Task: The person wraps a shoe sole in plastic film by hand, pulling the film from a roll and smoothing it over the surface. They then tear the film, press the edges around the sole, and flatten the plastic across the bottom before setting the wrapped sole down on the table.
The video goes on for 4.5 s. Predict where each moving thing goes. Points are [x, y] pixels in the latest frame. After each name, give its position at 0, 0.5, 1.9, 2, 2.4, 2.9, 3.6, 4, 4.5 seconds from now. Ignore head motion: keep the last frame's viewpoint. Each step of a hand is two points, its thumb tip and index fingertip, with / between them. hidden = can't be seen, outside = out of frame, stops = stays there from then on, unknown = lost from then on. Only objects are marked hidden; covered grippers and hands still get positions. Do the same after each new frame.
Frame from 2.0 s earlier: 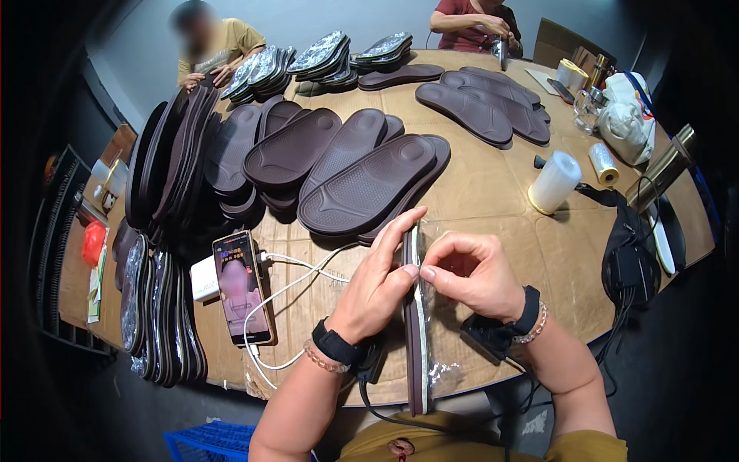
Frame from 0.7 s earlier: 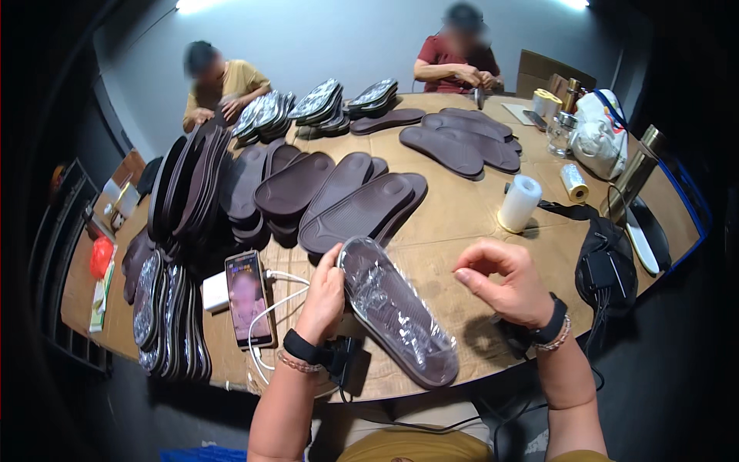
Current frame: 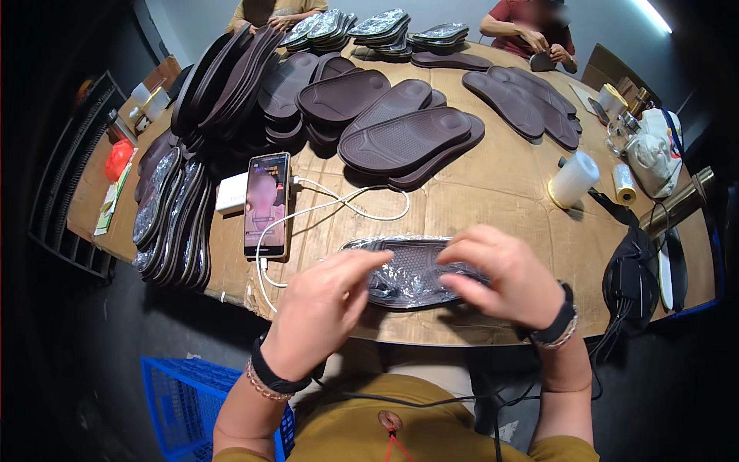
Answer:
dark brown shoe sole: [418, 273] [420, 271] [418, 261] [418, 261] [418, 261] [424, 264] [420, 261] [421, 262] [429, 263]
clear plastic film piece: [413, 274] [415, 266] [404, 258] [404, 259] [397, 258] [411, 262] [405, 257] [409, 256] [415, 253]
left hand: [354, 278]/[375, 244] [391, 249]/[385, 255] [374, 275]/[371, 266] [376, 288]/[366, 283] [382, 304]/[379, 295] [369, 295]/[369, 281] [369, 224]/[389, 223] [385, 213]/[380, 212] [370, 202]/[369, 206]
right hand: [449, 277]/[450, 259] [415, 297]/[429, 265] [422, 271]/[421, 266] [418, 270]/[418, 265] [404, 257]/[411, 254] [415, 250]/[427, 247] [420, 260]/[427, 264] [423, 263]/[427, 262] [450, 260]/[455, 265]

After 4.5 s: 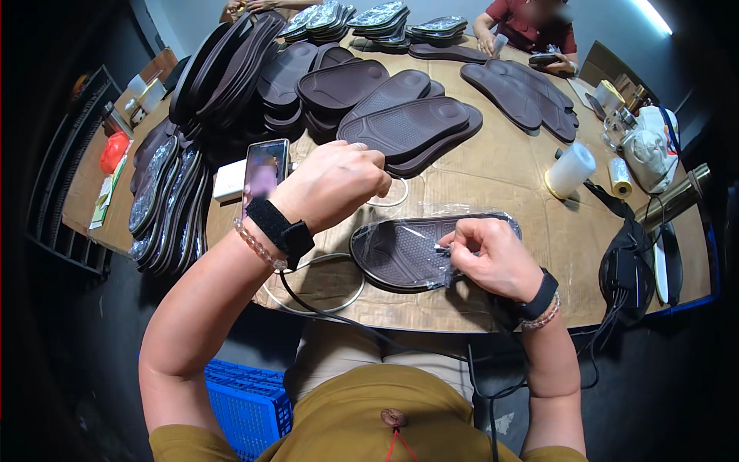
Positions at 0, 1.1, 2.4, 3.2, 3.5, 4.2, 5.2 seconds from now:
clear plastic film piece: [416, 240] [444, 242] [443, 248] [439, 245] [436, 245] [437, 228] [418, 234]
left hand: [371, 189]/[370, 194] [425, 228]/[416, 221] [433, 232]/[430, 227] [453, 232]/[439, 223] [448, 226]/[449, 201] [423, 238]/[432, 202] [415, 304]/[421, 269]
right hand: [451, 248]/[456, 253] [466, 231]/[467, 233] [454, 260]/[459, 250] [447, 240]/[456, 228] [446, 235]/[452, 220] [442, 233]/[451, 222] [459, 207]/[461, 207]

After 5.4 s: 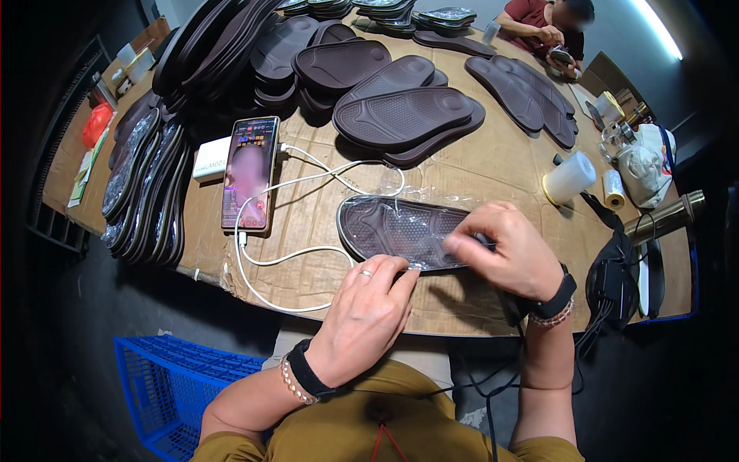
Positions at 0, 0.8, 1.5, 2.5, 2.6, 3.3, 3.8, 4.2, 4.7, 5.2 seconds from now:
clear plastic film piece: [416, 231] [415, 238] [414, 235] [426, 236] [425, 235] [426, 233] [438, 232] [437, 233] [435, 228] [434, 224]
left hand: [405, 305]/[415, 270] [406, 309]/[415, 275] [401, 308]/[413, 274] [409, 253]/[424, 232] [410, 252]/[424, 233] [410, 237]/[414, 229] [413, 241]/[420, 232] [416, 242]/[424, 229] [426, 251]/[425, 207] [426, 245]/[424, 221]
right hand: [449, 243]/[463, 238] [438, 259]/[443, 257] [435, 255]/[438, 251] [443, 249]/[442, 243] [443, 249]/[442, 243] [431, 256]/[437, 245] [449, 236]/[444, 240] [450, 242]/[449, 238] [446, 233]/[450, 231] [449, 229]/[452, 229]

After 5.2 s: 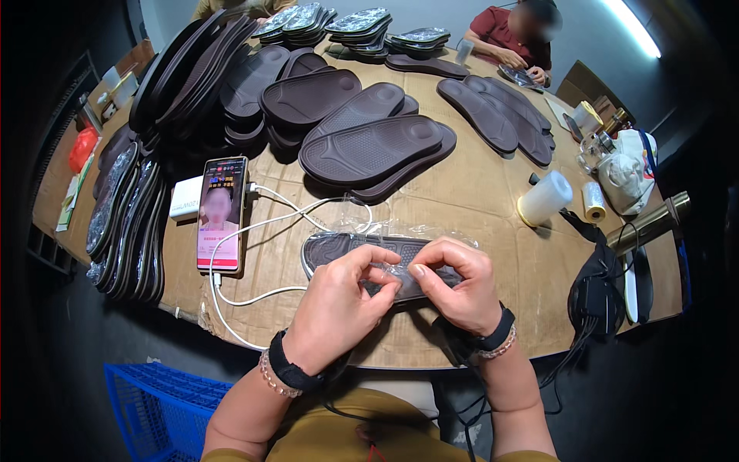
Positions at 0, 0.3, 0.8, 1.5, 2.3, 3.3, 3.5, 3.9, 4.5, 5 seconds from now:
clear plastic film piece: [400, 261] [399, 264] [395, 261] [391, 260] [391, 262] [393, 272] [392, 272] [396, 273] [398, 276] [404, 270]
left hand: [393, 282]/[390, 258] [397, 285]/[394, 281] [398, 281]/[395, 281] [401, 289]/[397, 284] [390, 288]/[390, 282] [389, 259]/[383, 255] [391, 258]/[383, 255] [395, 255]/[381, 256] [400, 253]/[388, 247] [388, 269]/[397, 244]
right hand: [415, 266]/[418, 265] [414, 276]/[418, 275] [409, 287]/[415, 277] [411, 279]/[414, 271] [414, 276]/[417, 264] [413, 277]/[417, 257] [410, 277]/[420, 257] [405, 279]/[414, 270] [406, 282]/[414, 275] [391, 278]/[409, 227]

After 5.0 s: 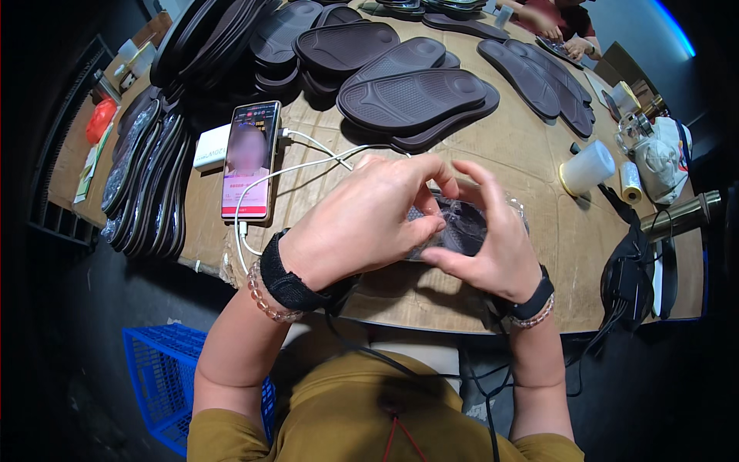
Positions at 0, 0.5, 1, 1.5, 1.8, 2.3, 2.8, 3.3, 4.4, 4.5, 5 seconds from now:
clear plastic film piece: [448, 222] [439, 224] [457, 219] [452, 216] [453, 211] [451, 200] [438, 200] [447, 203] [435, 200] stops
left hand: [431, 220]/[441, 194] [423, 208]/[434, 185] [419, 208]/[431, 186] [412, 204]/[428, 176] [418, 199]/[430, 174] [409, 199]/[430, 166] [438, 270]/[451, 221] [428, 274]/[450, 222] [473, 252]/[487, 223] stops
right hand: [433, 230]/[455, 177] [446, 252]/[454, 222] [511, 237]/[505, 226] [501, 216]/[508, 212] [505, 206]/[512, 209] [495, 193]/[503, 199] [494, 193]/[503, 199] [516, 184]/[517, 178] [523, 179]/[524, 167] [523, 179]/[525, 166] [508, 202]/[535, 187]

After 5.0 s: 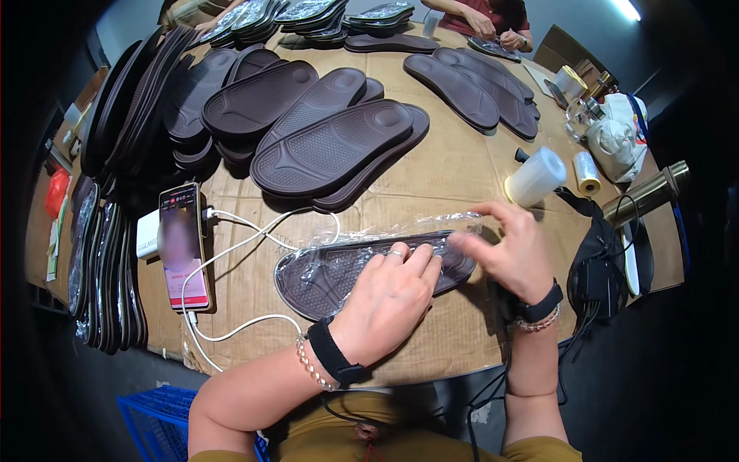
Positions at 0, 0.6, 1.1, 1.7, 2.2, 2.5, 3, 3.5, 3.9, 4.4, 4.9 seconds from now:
dark brown shoe sole: [367, 271] [401, 269] [391, 276] [381, 280] [392, 277] [391, 287] [383, 278] stops
clear plastic film piece: [374, 254] [414, 255] [403, 258] [397, 270] [404, 263] [401, 282] [398, 270] [380, 265] [380, 267] [386, 268] [388, 265]
left hand: [422, 299]/[431, 262] [406, 211]/[401, 188] [406, 208]/[394, 206] [430, 215]/[416, 207] [441, 205]/[437, 192] [446, 237]/[448, 227] [411, 220]/[409, 181] [332, 218]/[314, 193] [320, 225]/[316, 226] [321, 248]/[316, 246] [333, 237]/[327, 239]
right hand: [449, 243]/[479, 215] [442, 256]/[471, 228] [418, 294]/[438, 261] [408, 292]/[426, 264] [407, 291]/[423, 266] [411, 286]/[426, 262] [448, 236]/[452, 232] [447, 230]/[452, 226] [451, 234]/[457, 230] [458, 240]/[459, 233] [459, 242]/[458, 234]

